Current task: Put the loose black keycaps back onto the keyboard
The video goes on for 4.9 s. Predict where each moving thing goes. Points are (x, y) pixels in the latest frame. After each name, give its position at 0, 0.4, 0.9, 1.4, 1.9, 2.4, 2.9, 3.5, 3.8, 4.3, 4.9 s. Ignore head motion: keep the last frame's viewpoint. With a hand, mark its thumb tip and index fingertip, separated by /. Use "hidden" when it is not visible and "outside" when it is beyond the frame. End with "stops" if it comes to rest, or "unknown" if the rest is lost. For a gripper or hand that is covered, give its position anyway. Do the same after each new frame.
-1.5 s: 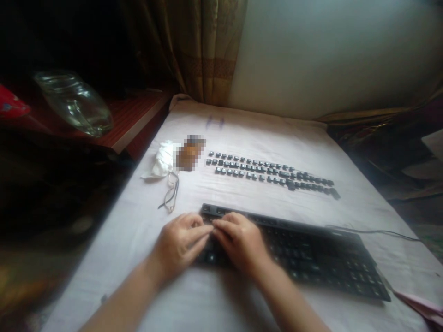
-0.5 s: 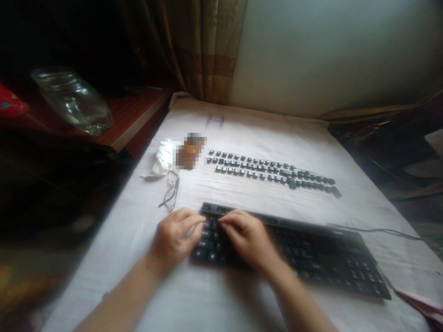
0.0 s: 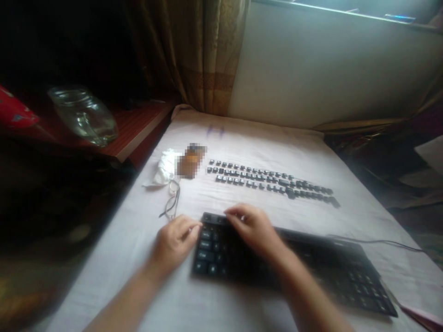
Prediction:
black keycap: (218, 178) (218, 178) (218, 179) (227, 218) (225, 240) (225, 238) (225, 239) (224, 239) (224, 238) hidden hidden
left hand: (197, 227)/(202, 229) (195, 224)/(200, 227) (195, 224)/(200, 227) (196, 225)/(201, 228) (214, 254)/(225, 244) (215, 252)/(225, 243) (217, 252)/(228, 242) (218, 251)/(227, 242) (218, 250)/(225, 243) (205, 237)/(214, 235) (198, 224)/(207, 229)
right hand: (228, 214)/(223, 215) (226, 181)/(223, 181) (218, 180)/(219, 180) (229, 220)/(226, 216) (228, 242)/(221, 237) (227, 241)/(221, 237) (229, 241)/(223, 239) (228, 240)/(223, 240) (228, 239)/(224, 244) (246, 225)/(239, 225) (228, 182)/(227, 179)

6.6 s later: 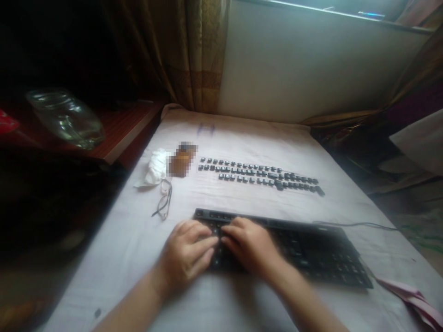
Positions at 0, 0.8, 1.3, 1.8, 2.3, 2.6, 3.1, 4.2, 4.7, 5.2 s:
left hand: (209, 247)/(219, 240) (214, 250)/(224, 237) (216, 250)/(224, 235) (214, 249)/(222, 237) (213, 249)/(221, 238) (214, 249)/(223, 237) (214, 249)/(224, 237) (206, 239)/(213, 234) (206, 196)/(205, 193) (219, 177)/(215, 170)
right hand: (227, 236)/(221, 231) (227, 236)/(221, 231) (227, 233)/(221, 230) (227, 234)/(221, 231) (225, 234)/(220, 232) (224, 234)/(218, 230) (233, 234)/(223, 231) (275, 227)/(263, 221) (328, 218)/(315, 211) (336, 222)/(321, 215)

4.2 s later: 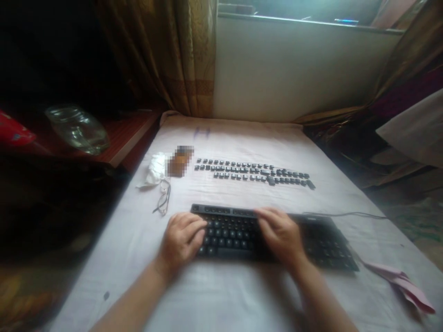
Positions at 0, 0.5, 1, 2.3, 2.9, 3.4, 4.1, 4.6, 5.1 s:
black keycap: (216, 175) (216, 175) (214, 173) (226, 222) (225, 224) (224, 225) hidden hidden hidden
left hand: (201, 229)/(207, 225) (202, 193)/(201, 190) (215, 176)/(212, 170) (220, 227)/(222, 224) (220, 226)/(225, 224) (220, 226)/(222, 227) (193, 215)/(195, 213) (190, 218)/(192, 212) (187, 225)/(188, 215)
right hand: (264, 216)/(253, 212) (312, 207)/(302, 201) (319, 210)/(306, 205) (243, 227)/(234, 221) (227, 226)/(224, 224) (227, 226)/(223, 226) (276, 215)/(268, 212) (330, 223)/(324, 214) (330, 228)/(327, 218)

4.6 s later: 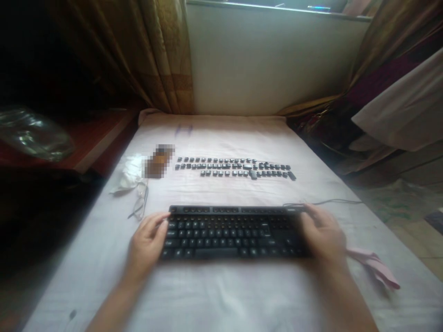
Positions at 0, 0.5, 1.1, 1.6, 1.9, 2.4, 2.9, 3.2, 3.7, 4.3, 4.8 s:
black keyboard: (242, 233) (240, 233) (230, 232) (232, 233) (231, 231) (230, 236) stops
black keycap: (203, 172) (203, 172) (203, 172) (203, 172) (203, 172) (203, 172) (198, 178) (194, 182) (192, 228) (180, 224) (187, 227)
left hand: (164, 223)/(168, 216) (161, 230)/(164, 219) (146, 233)/(151, 222) (174, 244)/(165, 220) (172, 243)/(166, 222) (185, 193)/(184, 186) unknown
right hand: (305, 214)/(301, 205) (306, 219)/(305, 208) (305, 222)/(297, 215) (307, 224)/(297, 216) (306, 224)/(296, 219) (336, 178)/(328, 174) (332, 175)/(327, 172) (274, 174)/(268, 171) (199, 232)/(191, 226) (198, 228)/(195, 224) (196, 229)/(190, 226)

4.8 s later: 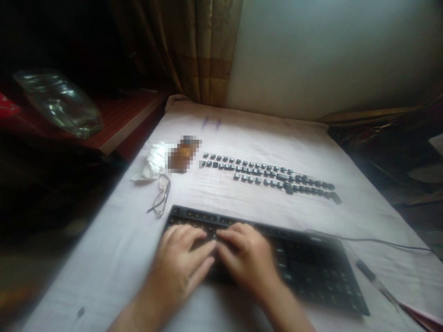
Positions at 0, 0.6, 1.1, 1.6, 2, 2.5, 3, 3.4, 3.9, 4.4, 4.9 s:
black keycap: (237, 177) (237, 177) (237, 177) (237, 177) (237, 177) (237, 177) (237, 177) (237, 176) (234, 200) (221, 240) (222, 240)
left hand: (208, 254)/(217, 244) (207, 255)/(215, 242) (207, 249)/(216, 242) (208, 252)/(217, 244) (206, 249)/(216, 242) (199, 240)/(207, 239) (201, 242)/(209, 240) (200, 243)/(208, 241) (205, 248)/(212, 248) (210, 255)/(220, 249) (212, 256)/(223, 244)
right hand: (222, 240)/(216, 235) (222, 239)/(214, 229) (219, 241)/(212, 236) (219, 241)/(211, 237) (222, 237)/(212, 237) (262, 221)/(253, 219) (244, 177)/(241, 174) (236, 178)/(237, 178) (234, 203)/(231, 200) (225, 241)/(221, 237) (227, 242)/(219, 236)

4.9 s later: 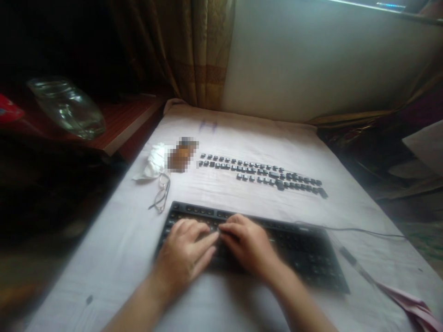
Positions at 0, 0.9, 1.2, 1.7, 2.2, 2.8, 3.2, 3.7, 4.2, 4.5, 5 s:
black keycap: (239, 176) (239, 176) (239, 176) (239, 176) (239, 176) (241, 181) (230, 233) stops
left hand: (211, 245)/(220, 235) (211, 242)/(219, 235) (211, 243)/(219, 236) (209, 242)/(218, 236) (209, 241)/(217, 234) (209, 242)/(218, 236) (216, 248)/(223, 242) (220, 251)/(229, 240) (221, 250)/(228, 237) stops
right hand: (224, 233)/(216, 229) (231, 228)/(220, 227) (250, 234)/(238, 232) (252, 194)/(245, 193) (240, 177)/(240, 175) (242, 185)/(239, 184) (231, 235)/(228, 231) (233, 234)/(227, 232) (233, 235)/(228, 232) (232, 234)/(226, 232) (233, 230)/(226, 232)

